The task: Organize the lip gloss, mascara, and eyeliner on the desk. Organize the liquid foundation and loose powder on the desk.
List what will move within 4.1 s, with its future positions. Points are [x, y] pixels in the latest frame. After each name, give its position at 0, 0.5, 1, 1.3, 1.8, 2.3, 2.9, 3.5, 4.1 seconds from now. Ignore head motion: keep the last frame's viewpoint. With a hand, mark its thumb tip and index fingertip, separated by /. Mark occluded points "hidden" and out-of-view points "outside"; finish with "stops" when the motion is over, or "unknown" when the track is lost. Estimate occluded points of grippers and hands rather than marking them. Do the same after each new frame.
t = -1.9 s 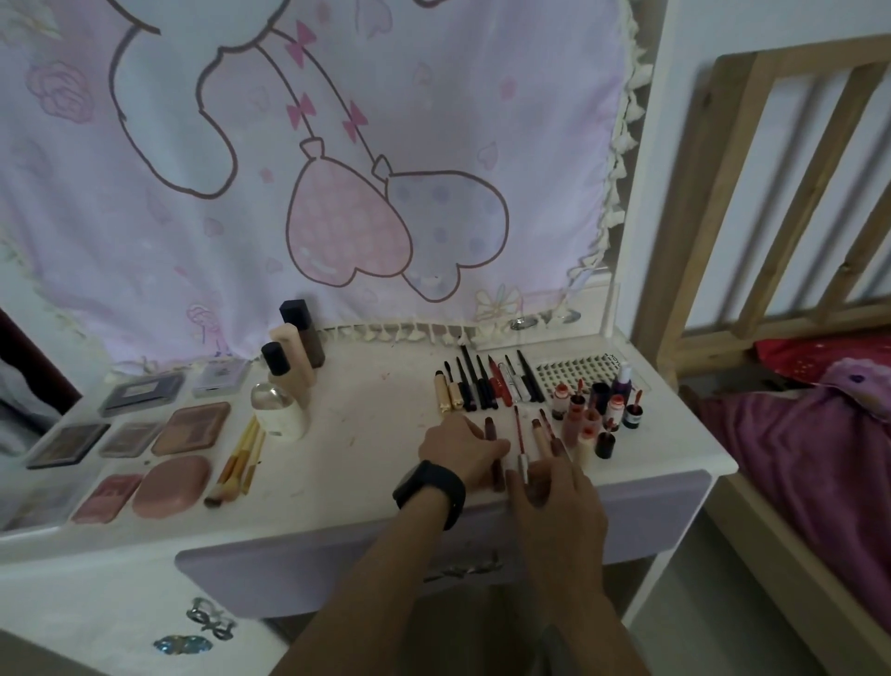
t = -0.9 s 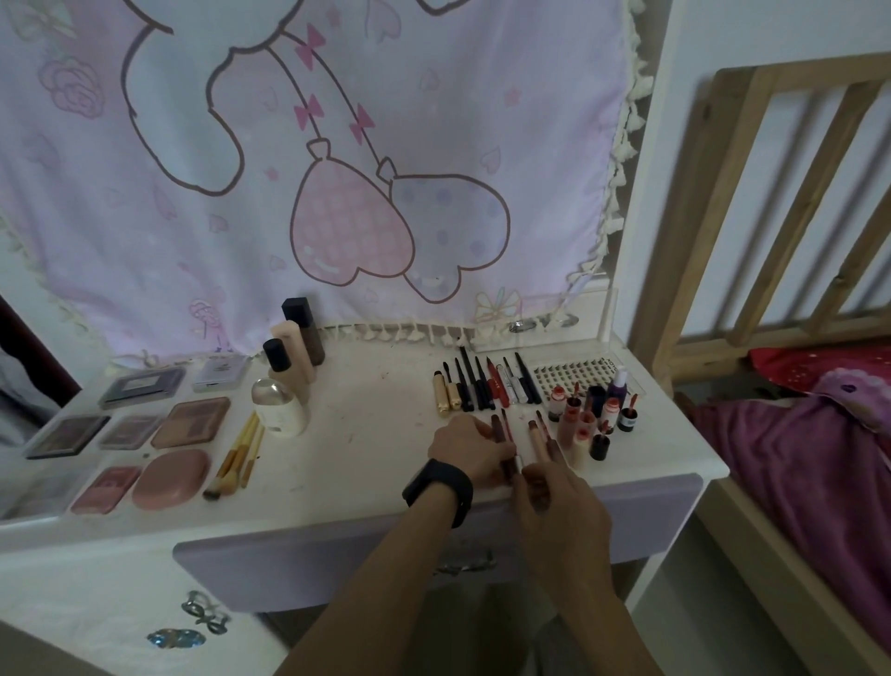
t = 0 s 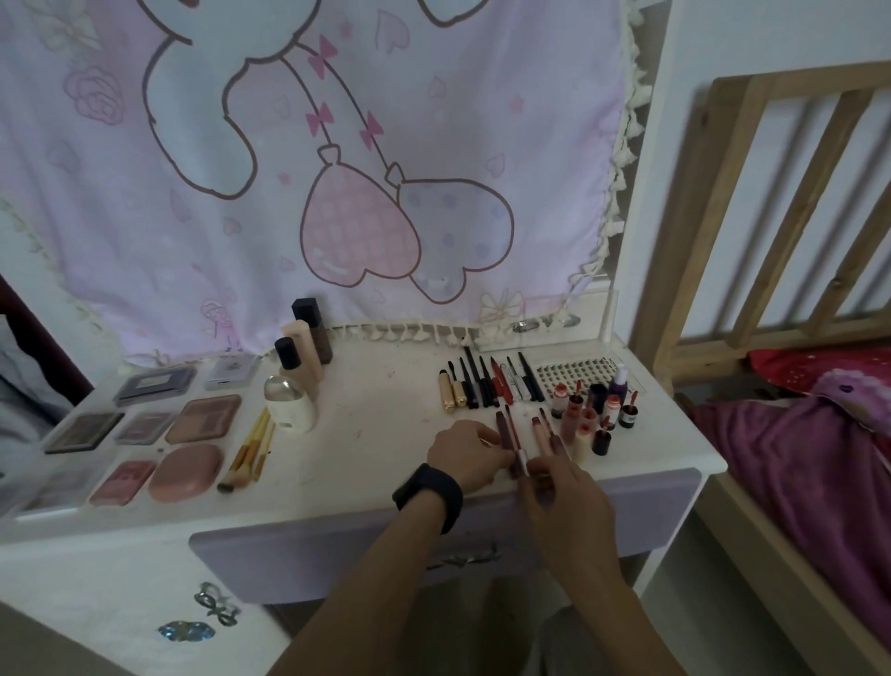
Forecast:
white cosmetic bottle: [291, 411] [291, 411] [291, 411] [291, 411] [284, 410] [319, 415] [367, 447] stops
shiny domed bottle cap: [281, 386] [281, 386] [281, 386] [281, 386] [280, 388] [334, 392] [398, 438] [388, 437] [388, 439]
left hand: [514, 446]/[501, 438] [517, 450]/[502, 453] [476, 447]/[465, 431] [368, 467]/[366, 445] [295, 421]/[243, 383] [330, 410]/[314, 391] [368, 413]/[366, 422] [357, 410]/[361, 425] [357, 411]/[359, 420]
right hand: [523, 480]/[525, 472] [518, 480]/[522, 475] [516, 485]/[516, 467] [441, 486]/[438, 466] [392, 467]/[393, 447] [389, 455]/[395, 431] [385, 430]/[394, 443] [380, 446]/[378, 423] [386, 416]/[385, 434]

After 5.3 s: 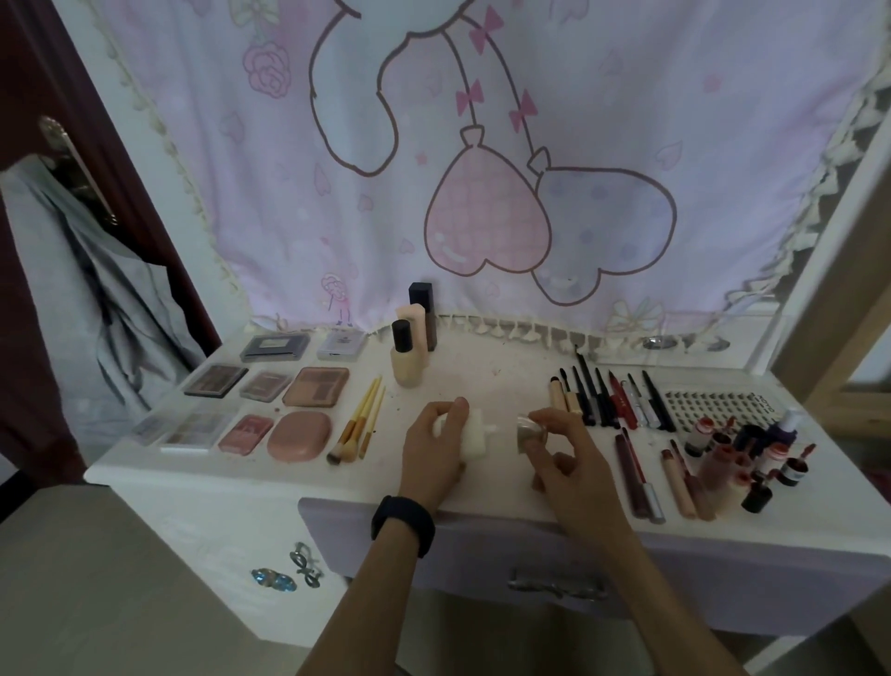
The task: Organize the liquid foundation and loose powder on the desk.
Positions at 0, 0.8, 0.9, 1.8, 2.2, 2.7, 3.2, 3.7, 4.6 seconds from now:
white cosmetic bottle: [469, 435] [481, 361] [486, 345] [493, 335] stops
shiny domed bottle cap: [529, 432] [540, 371] [538, 357] [521, 344] stops
beige foundation bottle: [406, 367] [406, 367] [406, 367] [406, 367] [406, 367] [408, 362] [410, 372] [498, 446] [477, 456]
round black cap with applicator: [402, 336] [402, 336] [402, 336] [402, 336] [402, 336] [404, 335] [405, 337] [528, 436] [505, 454]
left hand: [459, 399]/[464, 411] [493, 365]/[479, 347] [497, 351]/[483, 335] [483, 353]/[478, 310] [469, 386]/[456, 345] [417, 346]/[384, 341] [424, 353]/[417, 358] [515, 461]/[504, 411] [470, 428]/[476, 463]
right hand: [526, 438]/[528, 419] [535, 372]/[544, 371] [538, 358]/[545, 355] [528, 342]/[526, 336] [505, 401]/[506, 380] [493, 464]/[494, 445] [499, 454]/[498, 436] [539, 419]/[530, 434] [511, 432]/[519, 474]

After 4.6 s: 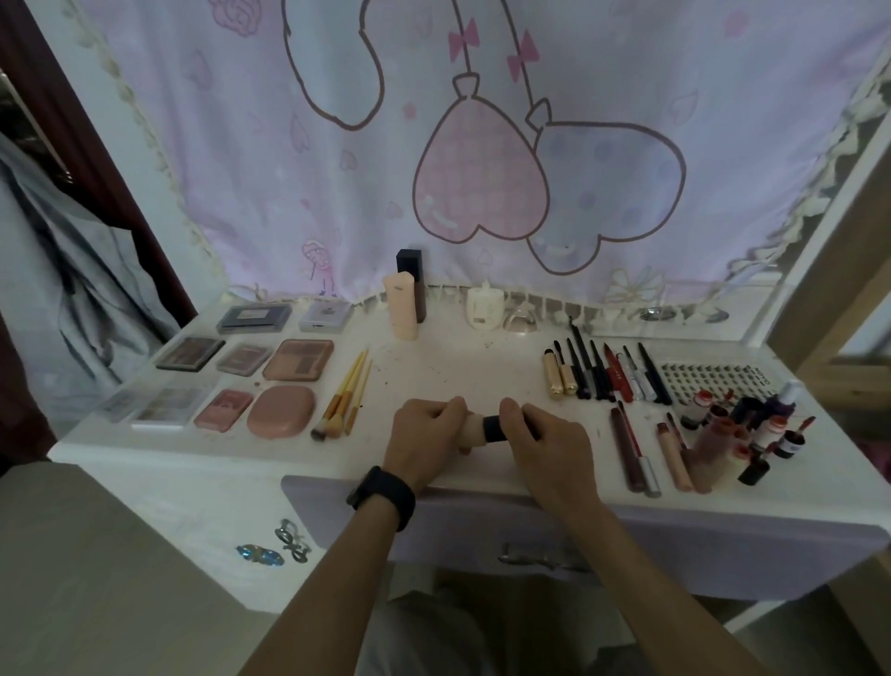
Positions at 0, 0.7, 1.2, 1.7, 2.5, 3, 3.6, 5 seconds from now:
beige foundation bottle: [469, 431] [473, 430] [473, 428] [473, 425] [469, 417] [467, 416] [460, 407] [463, 312]
round black cap with applicator: [498, 428] [501, 426] [504, 422] [507, 419] [511, 412] [526, 407] [534, 405] [533, 304]
left hand: [462, 402]/[468, 438] [463, 398]/[471, 432] [461, 395]/[470, 428] [461, 394]/[470, 425] [477, 390]/[478, 398] [470, 386]/[474, 399] [453, 377]/[466, 390] [479, 305]/[478, 295]
right hand: [505, 406]/[513, 448] [501, 406]/[506, 421] [510, 420]/[503, 410] [512, 412]/[510, 389] [511, 421]/[507, 394] [528, 417]/[519, 397] [535, 411]/[525, 392] [520, 313]/[523, 295]

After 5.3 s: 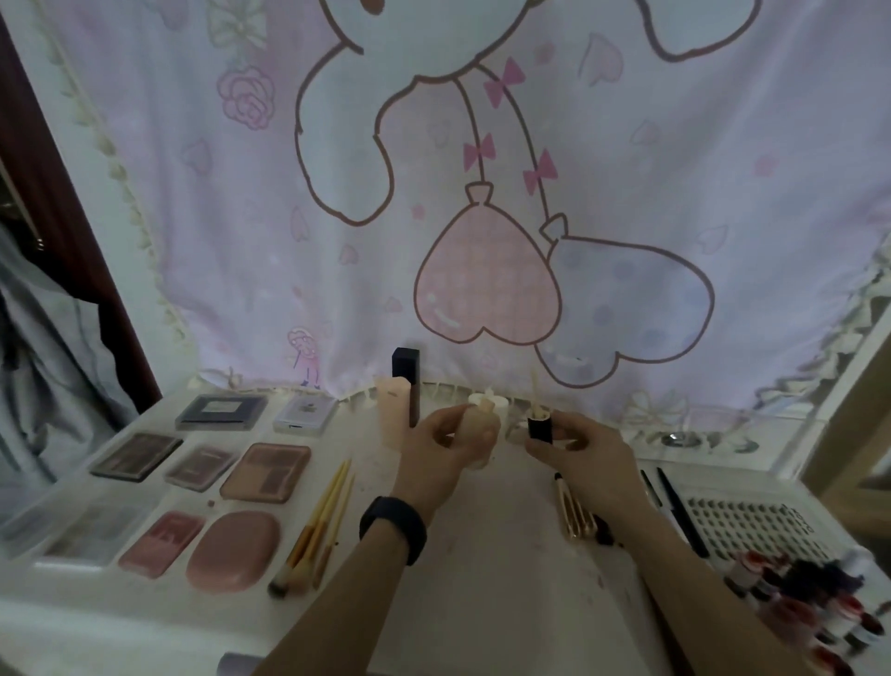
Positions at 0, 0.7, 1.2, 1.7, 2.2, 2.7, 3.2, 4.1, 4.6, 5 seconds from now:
beige foundation bottle: [477, 432] [488, 448] stops
round black cap with applicator: [540, 428] [535, 459] stops
peach cosmetic tube: [394, 411] [394, 411] [394, 411] [394, 411] [394, 411] [428, 484] [504, 577] [490, 579] [483, 571] [462, 551]
small peach tube cap: hidden hidden hidden hidden hidden [464, 517] [561, 583] [538, 572] [544, 561] [554, 561]
left hand: [493, 425]/[476, 403] [495, 450]/[479, 426] [494, 459]/[477, 433] [415, 426]/[405, 404] [391, 401]/[390, 382] [398, 452]/[392, 448] [498, 589]/[455, 516] [476, 549]/[476, 540] [471, 542]/[468, 534] [464, 522]/[446, 502]
right hand: [526, 439]/[532, 417] [537, 467]/[553, 481] [531, 472]/[548, 477] [494, 577]/[500, 539] [493, 604]/[497, 555] [504, 593]/[512, 547] [559, 559]/[547, 589] [542, 565]/[535, 553] [540, 577]/[542, 536] [541, 568]/[563, 552]

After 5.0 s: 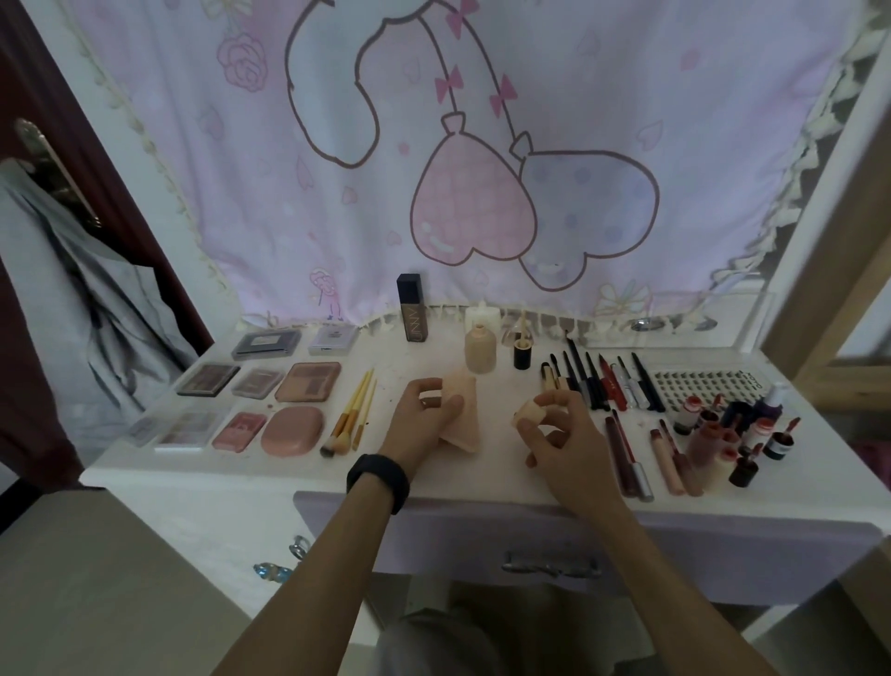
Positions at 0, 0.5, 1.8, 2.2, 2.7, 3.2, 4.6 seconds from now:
peach cosmetic tube: [459, 414] [479, 410] [467, 400] [469, 400] [476, 404] stops
small peach tube cap: [529, 414] [533, 413] [526, 392] [520, 400] stops
brown square foundation bottle: [415, 322] [415, 322] [415, 322] [415, 322] [415, 322] [415, 321] [483, 437]
square black cap: [409, 289] [409, 289] [409, 289] [409, 289] [409, 289] [410, 289] [520, 429]
left hand: [461, 396]/[447, 386] [478, 389]/[465, 395] [494, 413]/[469, 382] [496, 413]/[470, 384] [477, 402]/[467, 382] [431, 329]/[400, 300] [499, 446]/[496, 408]
right hand: [518, 419]/[533, 405] [520, 416]/[537, 402] [533, 388]/[521, 376] [526, 395]/[514, 378] [526, 438]/[524, 412] [523, 462]/[521, 446] [524, 404]/[516, 419]

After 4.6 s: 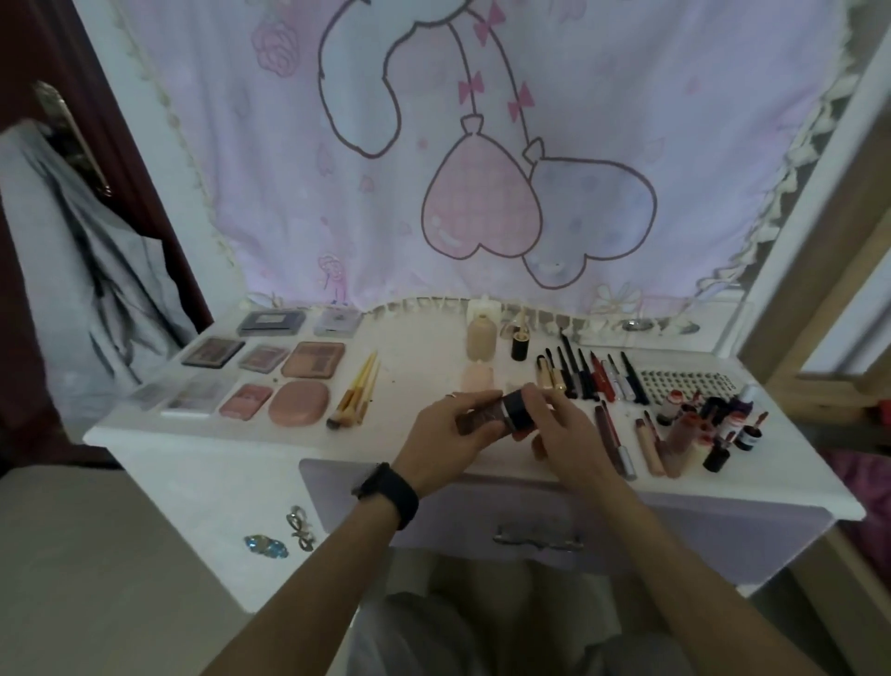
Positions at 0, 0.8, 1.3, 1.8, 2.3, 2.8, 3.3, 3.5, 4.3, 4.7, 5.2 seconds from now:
brown square foundation bottle: [482, 417] [498, 436] [496, 433] [467, 420] [474, 404] [476, 418] stops
square black cap: [518, 410] [540, 420] [538, 422] [548, 390] [533, 418] [533, 430] stops
bunch of yellow makeup brushes: [355, 393] [355, 393] [355, 393] [355, 393] [355, 393] [355, 393] [355, 393] [355, 393] [355, 393] [360, 386] [399, 410]
left hand: [500, 422]/[498, 389] [511, 442]/[485, 424] [509, 438]/[485, 419] [479, 423]/[454, 411] [481, 401]/[469, 389] [481, 433]/[470, 406] [473, 441]/[463, 411] [474, 440]/[461, 409] [462, 447]/[452, 409] [376, 417]/[370, 387] [417, 442]/[412, 415]
right hand: [527, 382]/[516, 399] [531, 403]/[525, 412] [534, 400]/[530, 420] [563, 369]/[562, 396] [521, 414]/[546, 402] [520, 439]/[531, 406] [519, 440]/[531, 412] [519, 442]/[532, 412] [523, 449]/[552, 404] [490, 509]/[491, 473] [496, 514]/[493, 471]

